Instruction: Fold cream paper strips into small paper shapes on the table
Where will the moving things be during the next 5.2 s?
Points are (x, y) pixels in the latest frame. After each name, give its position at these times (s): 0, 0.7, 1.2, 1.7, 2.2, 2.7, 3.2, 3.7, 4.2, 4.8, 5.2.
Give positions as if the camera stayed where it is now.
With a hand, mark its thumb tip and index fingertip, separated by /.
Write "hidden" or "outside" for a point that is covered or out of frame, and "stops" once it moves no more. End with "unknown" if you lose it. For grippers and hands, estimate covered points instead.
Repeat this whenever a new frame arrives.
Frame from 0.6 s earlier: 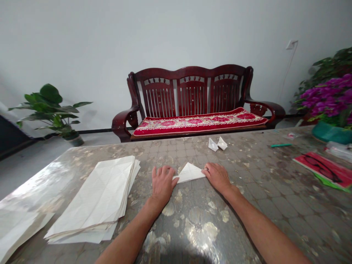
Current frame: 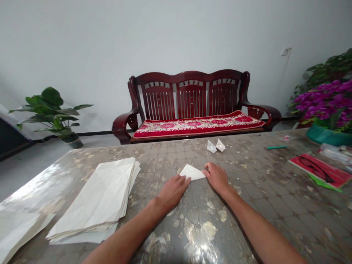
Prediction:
cream paper folded into a triangle: (191, 174) (190, 174) (190, 174) (190, 174) (189, 172) (189, 171) (189, 171) (189, 171) (191, 169) (192, 171) (196, 168)
left hand: (184, 188)/(192, 181) (188, 193)/(190, 182) (177, 197)/(179, 184) (177, 197)/(181, 185) (169, 187)/(178, 180) (168, 184)/(173, 172) (167, 182)/(169, 171) (170, 179)/(167, 171) (186, 186)/(191, 176) (182, 183)/(186, 175) (188, 176)/(192, 168)
right hand: (205, 170)/(206, 168) (197, 194)/(195, 178) (200, 191)/(201, 175) (189, 195)/(187, 178) (195, 185)/(192, 173) (195, 184)/(193, 172) (195, 184)/(193, 172) (195, 184)/(192, 172) (191, 188)/(190, 174) (204, 181)/(202, 170) (207, 176)/(205, 163)

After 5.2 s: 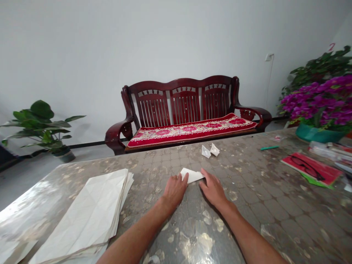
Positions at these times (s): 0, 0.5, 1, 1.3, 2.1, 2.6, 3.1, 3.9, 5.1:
cream paper folded into a triangle: (191, 175) (188, 171) (187, 176) (190, 190) (190, 180) (190, 178) (191, 176) stops
left hand: (184, 184)/(188, 175) (180, 179)/(182, 179) (181, 181)/(184, 182) (187, 184)/(188, 192) (185, 201)/(187, 187) (182, 194)/(184, 185) (177, 188)/(182, 185) (177, 190)/(179, 190) (174, 194)/(180, 190)
right hand: (202, 182)/(200, 169) (201, 182)/(204, 166) (195, 183)/(196, 169) (194, 184)/(191, 175) (192, 186)/(191, 186) (190, 187)/(191, 190) (187, 190)/(186, 189) (187, 188)/(184, 186) (186, 189)/(186, 190)

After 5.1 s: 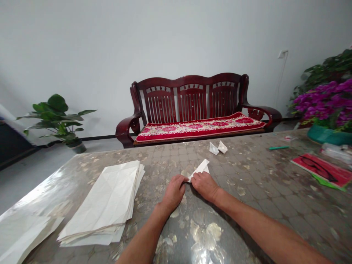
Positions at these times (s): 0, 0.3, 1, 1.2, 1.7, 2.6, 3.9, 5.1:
cream paper folded into a triangle: (200, 169) (188, 175) (205, 193) (204, 197) (205, 199) (201, 188) (203, 186) (194, 179)
left hand: (183, 186)/(189, 183) (186, 176)/(186, 177) (187, 178)/(186, 179) (184, 182)/(187, 182) (186, 189)/(188, 188) (187, 184)/(188, 183) (190, 195)/(191, 196) (188, 177)/(186, 170)
right hand: (195, 182)/(194, 183) (194, 174)/(194, 176) (193, 179)/(192, 180) (193, 181)/(191, 183) (194, 185)/(190, 186) (208, 190)/(204, 178) (215, 182)/(208, 174) (211, 181)/(207, 180)

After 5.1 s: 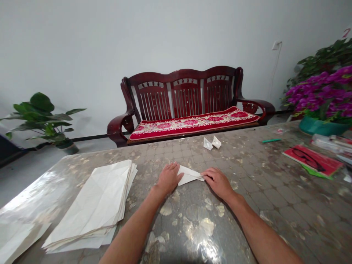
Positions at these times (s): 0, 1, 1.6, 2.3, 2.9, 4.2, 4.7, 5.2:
cream paper folded into a triangle: (188, 175) (191, 173) (193, 170) (192, 170) (191, 170) (195, 172) stops
left hand: (181, 174)/(180, 166) (189, 172)/(183, 161) (196, 171)/(183, 161) (197, 172)/(183, 161) (194, 170)/(183, 161) (193, 172)/(184, 161) stops
right hand: (205, 176)/(200, 176) (206, 177)/(202, 177) (202, 174)/(200, 166) (205, 173)/(198, 169) (200, 172)/(194, 163) (210, 176)/(196, 167) (221, 161)/(215, 155) (221, 145)/(220, 145)

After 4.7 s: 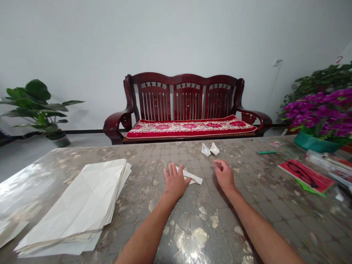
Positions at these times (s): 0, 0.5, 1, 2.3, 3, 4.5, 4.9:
cream paper folded into a triangle: (190, 177) (190, 177) (191, 177) (188, 176) (183, 173) (184, 173) (181, 172)
small folded paper boat: (215, 150) (216, 149) (240, 151) (250, 142) stops
left hand: (188, 177)/(181, 166) (187, 177)/(181, 166) (186, 176)/(182, 166) (184, 175)/(181, 164) (182, 171)/(177, 161) stops
right hand: (218, 168)/(213, 162) (219, 152)/(218, 152) (219, 164)/(216, 157) (220, 184)/(211, 180) (194, 182)/(188, 173) (193, 174)/(192, 171) (192, 176)/(190, 178)

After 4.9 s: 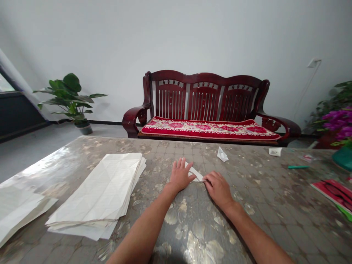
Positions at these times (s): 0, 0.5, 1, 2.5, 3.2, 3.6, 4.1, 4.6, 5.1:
cream paper folded into a triangle: (194, 175) (191, 174) (192, 175) (193, 173) (196, 176) (198, 184) (200, 179) (193, 183) (194, 183)
left hand: (194, 175)/(192, 163) (179, 182)/(190, 170) (180, 173)/(192, 171) (186, 176)/(184, 178) (185, 169)/(187, 172) (193, 184)/(199, 178) (199, 197)/(207, 188) (174, 189)/(181, 182) (183, 204)/(189, 192)

